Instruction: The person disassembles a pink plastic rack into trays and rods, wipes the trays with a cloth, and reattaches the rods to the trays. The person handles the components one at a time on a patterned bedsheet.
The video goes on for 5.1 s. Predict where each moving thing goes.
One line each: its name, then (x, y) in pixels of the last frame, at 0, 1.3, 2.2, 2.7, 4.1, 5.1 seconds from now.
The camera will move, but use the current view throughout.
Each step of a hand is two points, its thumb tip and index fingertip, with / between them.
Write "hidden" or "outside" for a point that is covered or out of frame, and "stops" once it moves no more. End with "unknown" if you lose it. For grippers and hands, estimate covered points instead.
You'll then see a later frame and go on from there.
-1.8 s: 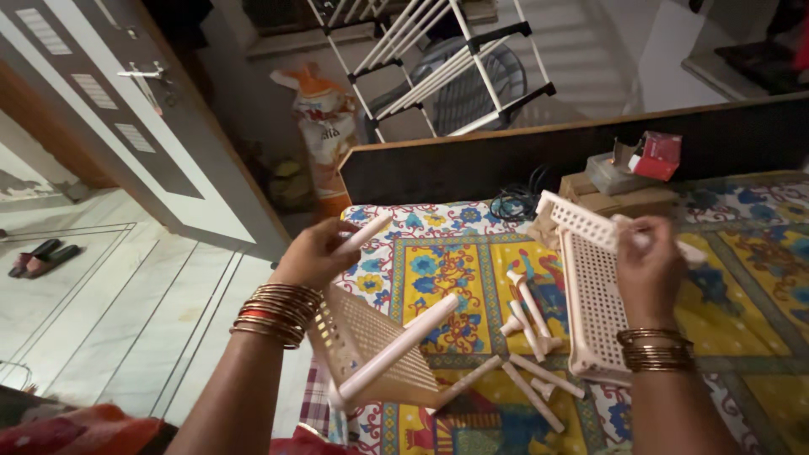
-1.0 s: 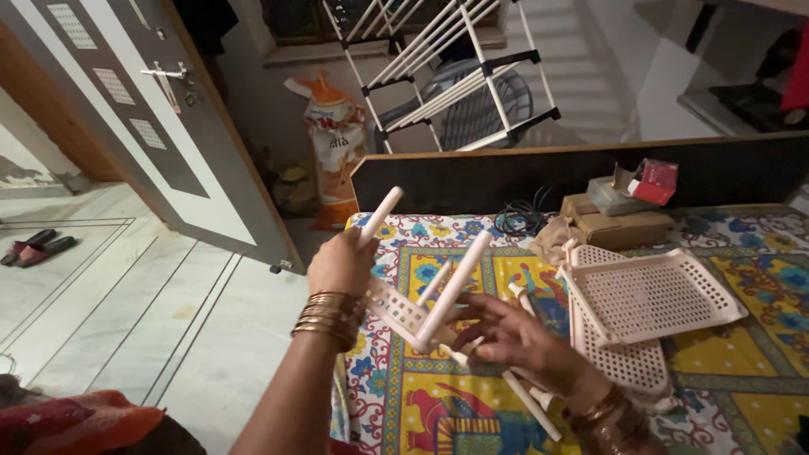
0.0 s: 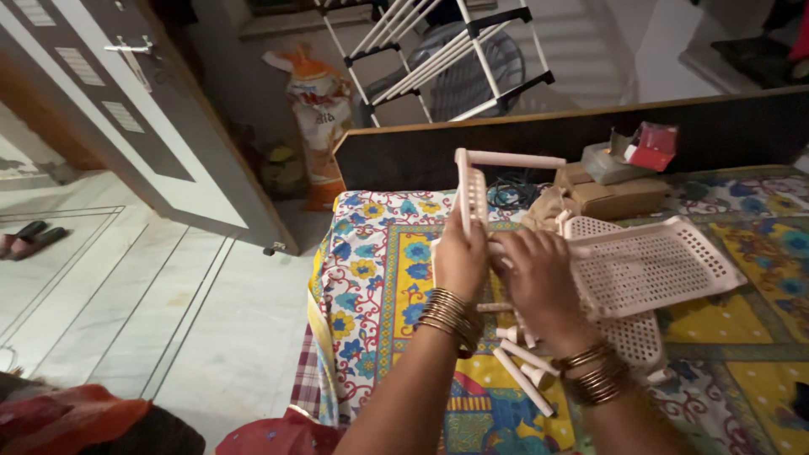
pink perforated plastic tray: (470, 209) (478, 225) (463, 232) (463, 238) (403, 292) (455, 224)
pink plastic rod: (541, 252) (510, 316) (516, 254) (524, 243) (533, 294) (533, 294)
pink plastic rod: (516, 159) (556, 189) (526, 224) (521, 301) hidden hidden
pink plastic rod: (496, 307) hidden hidden hidden (496, 301) (501, 274)
pink plastic rod: hidden (519, 249) (499, 266) (486, 277) (508, 254) (528, 189)
left hand: (475, 222)/(462, 205) (459, 230)/(459, 228) (461, 246)/(450, 234) (487, 223)/(471, 235) (308, 308)/(324, 305) (461, 229)/(462, 239)
right hand: (484, 257)/(488, 240) (492, 270)/(490, 302) (487, 255)/(494, 236) (488, 243)/(482, 247) (513, 246)/(505, 259) (459, 265)/(464, 262)

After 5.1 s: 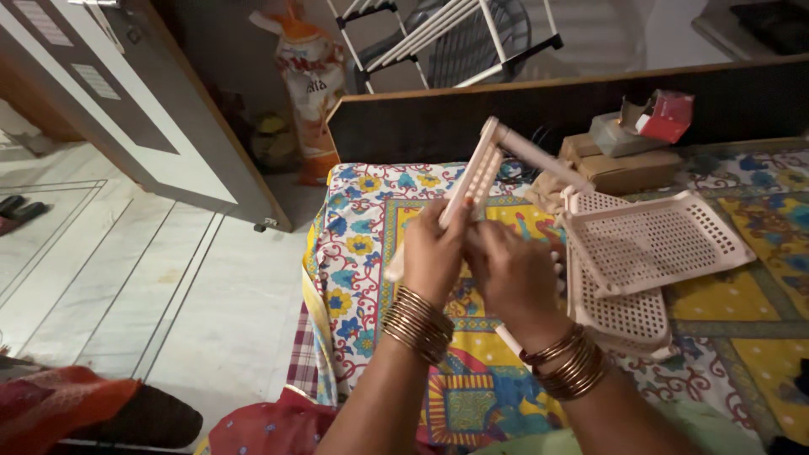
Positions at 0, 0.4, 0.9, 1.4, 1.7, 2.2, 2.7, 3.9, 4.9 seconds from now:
pink perforated plastic tray: (461, 196) (471, 218) (472, 235) (472, 234) (449, 239) (438, 214) (420, 249) (461, 217) (412, 236)
pink plastic rod: (512, 250) (496, 264) (575, 209) (560, 256) (551, 259) (613, 233) (616, 238) hidden (704, 301)
pink plastic rod: (544, 158) (548, 206) (541, 219) (527, 235) (552, 285) (614, 280) (610, 250) hidden hidden
beige cloth: (549, 191) (549, 191) (549, 191) (549, 191) (549, 191) (549, 191) (549, 191) (644, 124) (553, 138)
left hand: (469, 201)/(468, 213) (463, 219)/(470, 230) (452, 248)/(459, 250) (470, 248)/(441, 255) (439, 217)/(423, 230) (417, 240)/(414, 230) (415, 314)/(384, 268) (409, 281)/(386, 255) (370, 274)/(349, 274)
right hand: (467, 240)/(471, 237) (463, 246)/(463, 272) (563, 204)/(574, 180) (502, 235)/(513, 235) (509, 232)/(503, 256) (597, 231)/(604, 234) (602, 250)/(621, 226) (606, 166)/(611, 145) (605, 130)/(592, 115)

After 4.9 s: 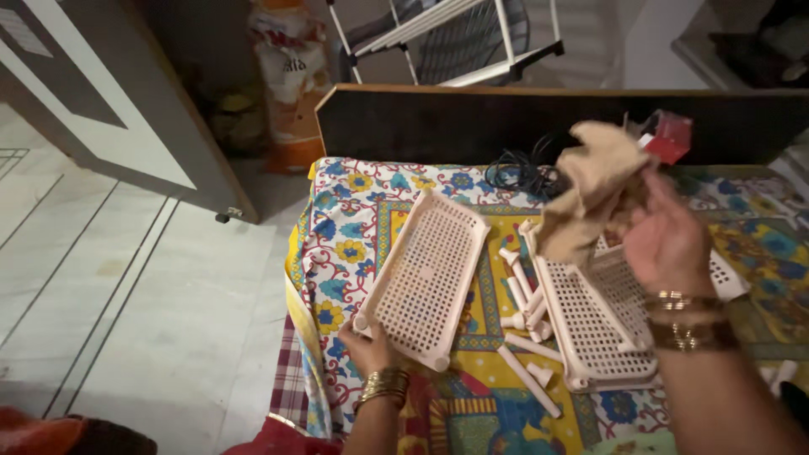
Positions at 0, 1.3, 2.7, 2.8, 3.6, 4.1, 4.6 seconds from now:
pink perforated plastic tray: (423, 278) (505, 306) (497, 330) (496, 321) (487, 318) (483, 291) (455, 280)
beige cloth: (592, 187) (449, 306) (524, 282) (485, 295) (445, 313) (442, 341) (448, 349)
left hand: (379, 319)/(354, 319) (382, 327)/(407, 314) (377, 325)/(401, 321) (377, 325)/(402, 321) (392, 330)/(398, 315) (435, 345)/(416, 295) (436, 343)/(413, 303)
right hand: (654, 184)/(635, 166) (432, 335)/(444, 281) (509, 287)/(526, 246) (471, 303)/(485, 260) (444, 332)/(424, 293) (420, 334)/(433, 310) (425, 343)/(434, 323)

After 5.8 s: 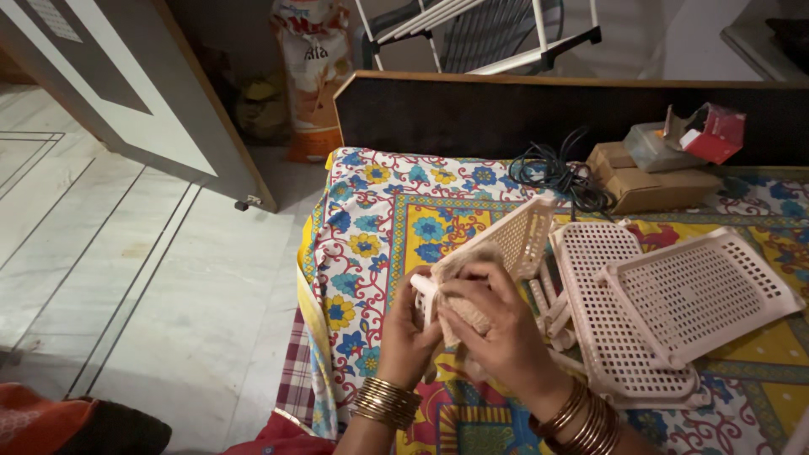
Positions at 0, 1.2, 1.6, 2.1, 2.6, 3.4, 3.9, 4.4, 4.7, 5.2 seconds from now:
pink perforated plastic tray: (493, 259) (498, 260) (498, 259) (499, 259) (506, 257) (512, 266) (503, 272) (481, 279) stops
beige cloth: (465, 297) (471, 266) (464, 277) (467, 264) (476, 258) (507, 256) (482, 273) (578, 253) (461, 284) (498, 256)
left hand: (449, 314)/(428, 267) (452, 315)/(432, 270) (458, 317)/(426, 264) (453, 321)/(428, 267) (456, 321)/(442, 272) (434, 328)/(445, 277) (419, 319)/(430, 287) (404, 316)/(414, 284) (401, 319)/(414, 284) (410, 323)/(413, 305)
right hand: (445, 316)/(446, 288) (456, 310)/(447, 296) (453, 317)/(439, 285) (464, 305)/(447, 285) (473, 294)/(454, 264) (495, 280)/(480, 262) (472, 309)/(460, 285) (554, 257)/(549, 225) (452, 300)/(442, 268) (485, 283)/(471, 249)

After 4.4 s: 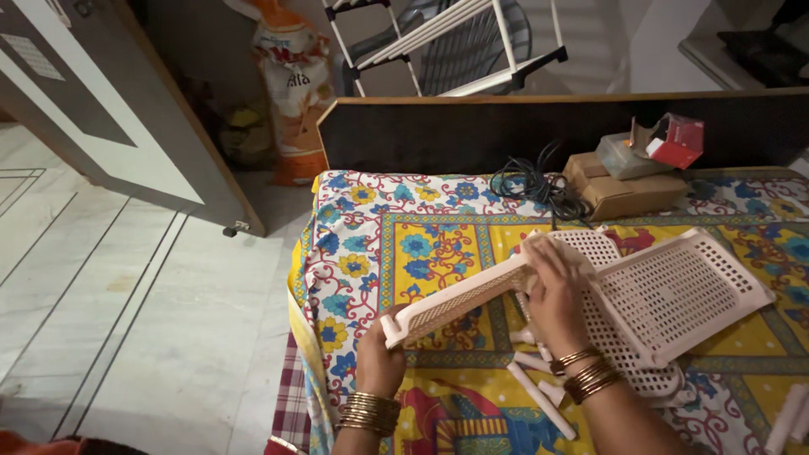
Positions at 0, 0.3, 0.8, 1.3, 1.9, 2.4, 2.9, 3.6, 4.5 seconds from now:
pink perforated plastic tray: (465, 297) (472, 292) (471, 296) (463, 265) (506, 305) (495, 297) (498, 300) (450, 281) (419, 268)
beige cloth: (554, 265) (444, 305) (479, 274) (426, 296) (503, 270) (495, 260) (406, 315) (454, 298) (440, 307)
left hand: (393, 340)/(401, 307) (391, 343)/(401, 307) (401, 345)/(403, 327) (372, 315)/(398, 304) (388, 316)/(410, 303) (379, 315)/(409, 308) (380, 316)/(410, 309) (351, 310)/(376, 291) (318, 304)/(344, 286)
right hand: (533, 271)/(524, 240) (437, 321)/(424, 290) (469, 301)/(452, 269) (418, 347)/(401, 309) (480, 286)/(510, 238) (484, 302)/(470, 252) (417, 348)/(395, 316) (438, 320)/(430, 311) (430, 327)/(425, 326)

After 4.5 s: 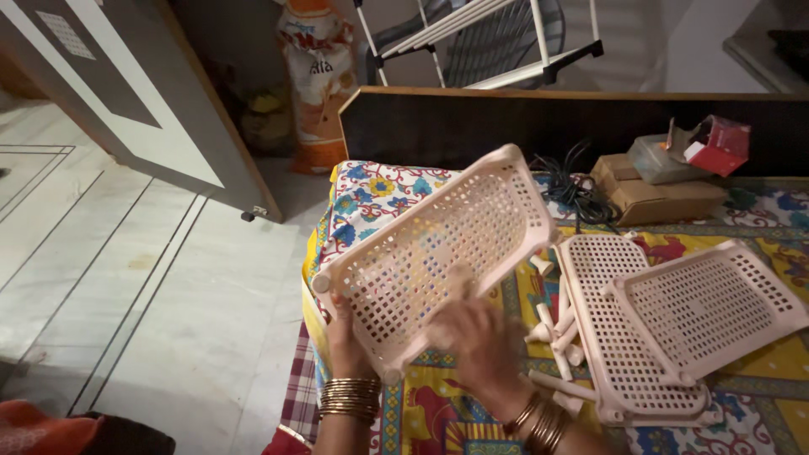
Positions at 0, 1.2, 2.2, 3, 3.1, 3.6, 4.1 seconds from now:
pink perforated plastic tray: (436, 263) (500, 331) (490, 331) (482, 313) (483, 311) (461, 299) (460, 307)
beige cloth: (455, 303) (500, 309) (529, 310) (462, 329) (461, 314) (494, 287) (543, 241)
left hand: (332, 293)/(358, 276) (381, 297)/(398, 337) (389, 297)/(398, 337) (365, 301)/(398, 302) (366, 300)/(397, 305) (355, 302)/(386, 298) (356, 303)/(388, 297)
right hand: (443, 324)/(438, 322) (476, 297)/(483, 294) (527, 271)/(525, 288) (403, 361)/(387, 325) (427, 341)/(401, 320) (456, 308)/(438, 278) (542, 259)/(526, 245)

